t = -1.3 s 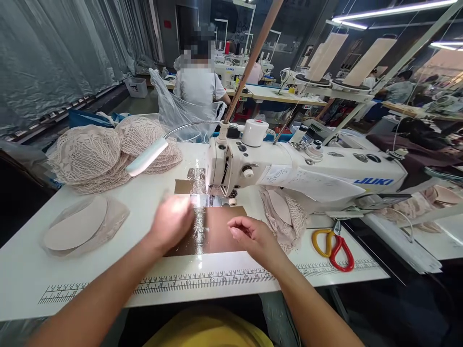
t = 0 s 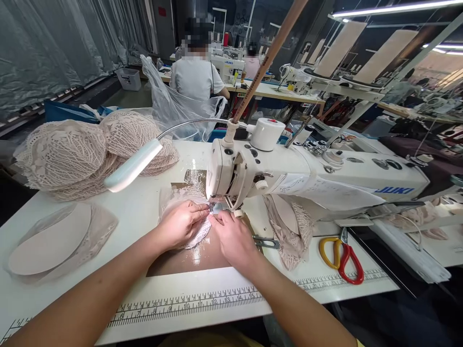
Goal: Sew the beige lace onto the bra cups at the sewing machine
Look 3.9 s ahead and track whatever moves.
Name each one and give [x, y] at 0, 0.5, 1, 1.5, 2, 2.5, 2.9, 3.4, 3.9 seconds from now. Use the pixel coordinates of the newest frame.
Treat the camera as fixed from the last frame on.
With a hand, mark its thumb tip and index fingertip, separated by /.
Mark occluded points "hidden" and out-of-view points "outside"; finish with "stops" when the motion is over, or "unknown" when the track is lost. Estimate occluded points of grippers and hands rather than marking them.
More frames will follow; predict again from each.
beige lace bra cup: [185, 214] [182, 209] [180, 267] [183, 267] [184, 263] [192, 267] [184, 250] [174, 235] [173, 237]
left hand: [204, 219]/[214, 214] [194, 216]/[205, 206] [178, 235]/[190, 236] [195, 232]/[187, 227] [183, 217]/[184, 216] [199, 236]/[210, 220] [196, 225]/[211, 214] [197, 234]/[196, 238] [192, 230]/[188, 238]
right hand: [223, 229]/[209, 216] [225, 232]/[209, 222] [221, 229]/[210, 228] [217, 238]/[205, 236] [221, 239]/[208, 238] [225, 231]/[210, 225] [221, 228]/[210, 220] [222, 232]/[210, 231] [221, 238]/[209, 239]

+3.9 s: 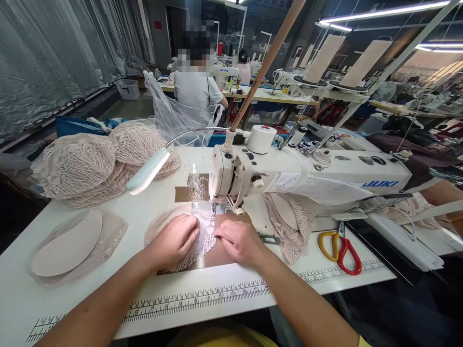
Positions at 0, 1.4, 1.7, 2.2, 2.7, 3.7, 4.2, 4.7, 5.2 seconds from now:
beige lace bra cup: [181, 237] [180, 233] [180, 235] [181, 237] [183, 230] [182, 210] [181, 208] [188, 237] [188, 238]
left hand: [198, 230]/[195, 237] [194, 244]/[210, 245] [200, 241]/[214, 236] [202, 237]/[214, 229] [200, 229]/[214, 221] [203, 218]/[215, 215] [203, 215]/[214, 210] [201, 217]/[195, 224] [210, 226]/[216, 222]
right hand: [225, 236]/[213, 238] [232, 246]/[215, 244] [230, 247]/[217, 245] [229, 244]/[220, 246] [227, 239]/[219, 237] [225, 223]/[213, 216] [226, 223]/[214, 217] [227, 220]/[218, 218] [224, 224]/[216, 221]

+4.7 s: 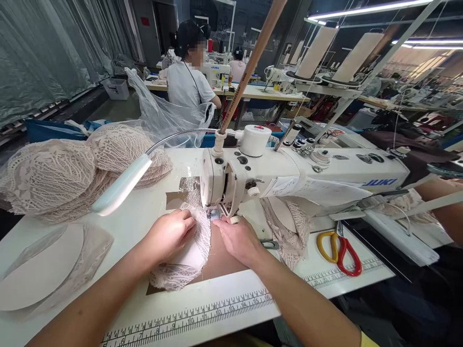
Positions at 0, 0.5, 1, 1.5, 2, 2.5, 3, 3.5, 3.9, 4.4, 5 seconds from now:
beige lace bra cup: [181, 249] [181, 249] [181, 243] [181, 238] [184, 236] [183, 236] [183, 235] [185, 228] [183, 225] [182, 222] [181, 222]
left hand: [194, 225]/[189, 233] [204, 235]/[211, 229] [203, 233]/[210, 223] [164, 219]/[150, 231] [188, 228]/[190, 215] [186, 229]/[189, 219] [187, 228]/[190, 220] [186, 222]/[189, 214] [184, 220]/[187, 212] [181, 217]/[184, 210] [176, 242]/[163, 244]
right hand: [222, 227]/[213, 225] [220, 231]/[211, 228] [219, 231]/[211, 228] [208, 257]/[211, 256] [214, 245]/[214, 248] [221, 239]/[211, 237] [220, 237]/[212, 236] [221, 232]/[211, 226] [220, 232]/[211, 229] [217, 235]/[207, 233] [222, 231]/[210, 224]

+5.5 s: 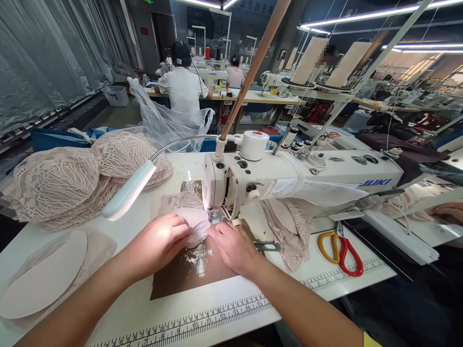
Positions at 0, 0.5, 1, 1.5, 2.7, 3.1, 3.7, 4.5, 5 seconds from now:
beige lace bra cup: [184, 219] [181, 218] [180, 220] [178, 221] [177, 222] [175, 222] [175, 221] [170, 214] [160, 213]
left hand: [191, 235]/[192, 241] [206, 238]/[213, 231] [208, 238]/[212, 227] [206, 243]/[213, 238] [199, 240]/[200, 241] [206, 244]/[212, 238] [203, 243]/[211, 237] [192, 223]/[198, 216] [155, 224]/[153, 206]
right hand: [219, 238]/[208, 232] [222, 240]/[210, 234] [222, 235]/[212, 226] [221, 236]/[211, 233] [213, 240]/[211, 243] [216, 245]/[209, 243] [220, 241]/[210, 236] [221, 235]/[209, 228] [222, 236]/[209, 232]

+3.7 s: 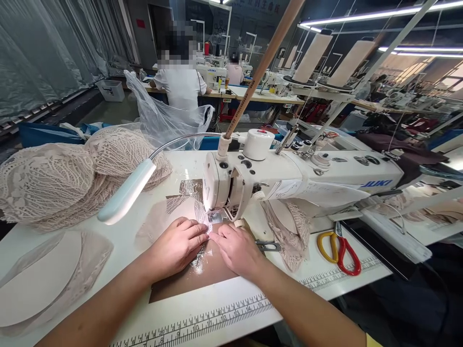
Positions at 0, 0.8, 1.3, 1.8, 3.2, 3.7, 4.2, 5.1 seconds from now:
beige lace bra cup: [174, 221] [168, 214] [157, 215] [156, 210] stops
beige lace bra cup: [46, 277] [46, 277] [46, 277] outside [205, 277] [194, 266] [184, 258] [180, 249]
left hand: [203, 243]/[211, 238] [191, 224]/[198, 215] [153, 224]/[151, 206] [88, 320]/[103, 300] [206, 248]/[209, 232] [202, 238]/[209, 223] [205, 245]/[210, 241] [200, 242]/[215, 239]
right hand: [220, 242]/[210, 236] [221, 235]/[209, 229] [223, 237]/[208, 232] [219, 237]/[208, 233] [215, 242]/[211, 232] [213, 239]/[212, 230] [223, 238]/[212, 237] [224, 231]/[213, 227]

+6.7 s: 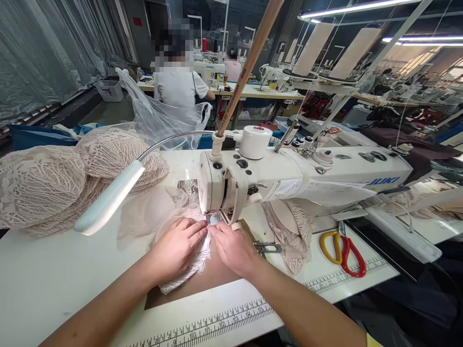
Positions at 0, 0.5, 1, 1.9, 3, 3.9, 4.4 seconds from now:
beige lace bra cup: [179, 250] [181, 238] [180, 232] [181, 230] [181, 233] [182, 229] [182, 228]
left hand: [194, 242]/[211, 231] [198, 237]/[209, 225] [200, 247]/[208, 228] [199, 245]/[211, 230] [195, 254]/[202, 249] [201, 244]/[213, 233] [202, 239]/[211, 230]
right hand: [218, 235]/[209, 232] [220, 235]/[209, 232] [222, 233]/[209, 226] [220, 236]/[209, 232] [216, 258]/[206, 260] [217, 257]/[211, 259] [219, 249]/[213, 250]

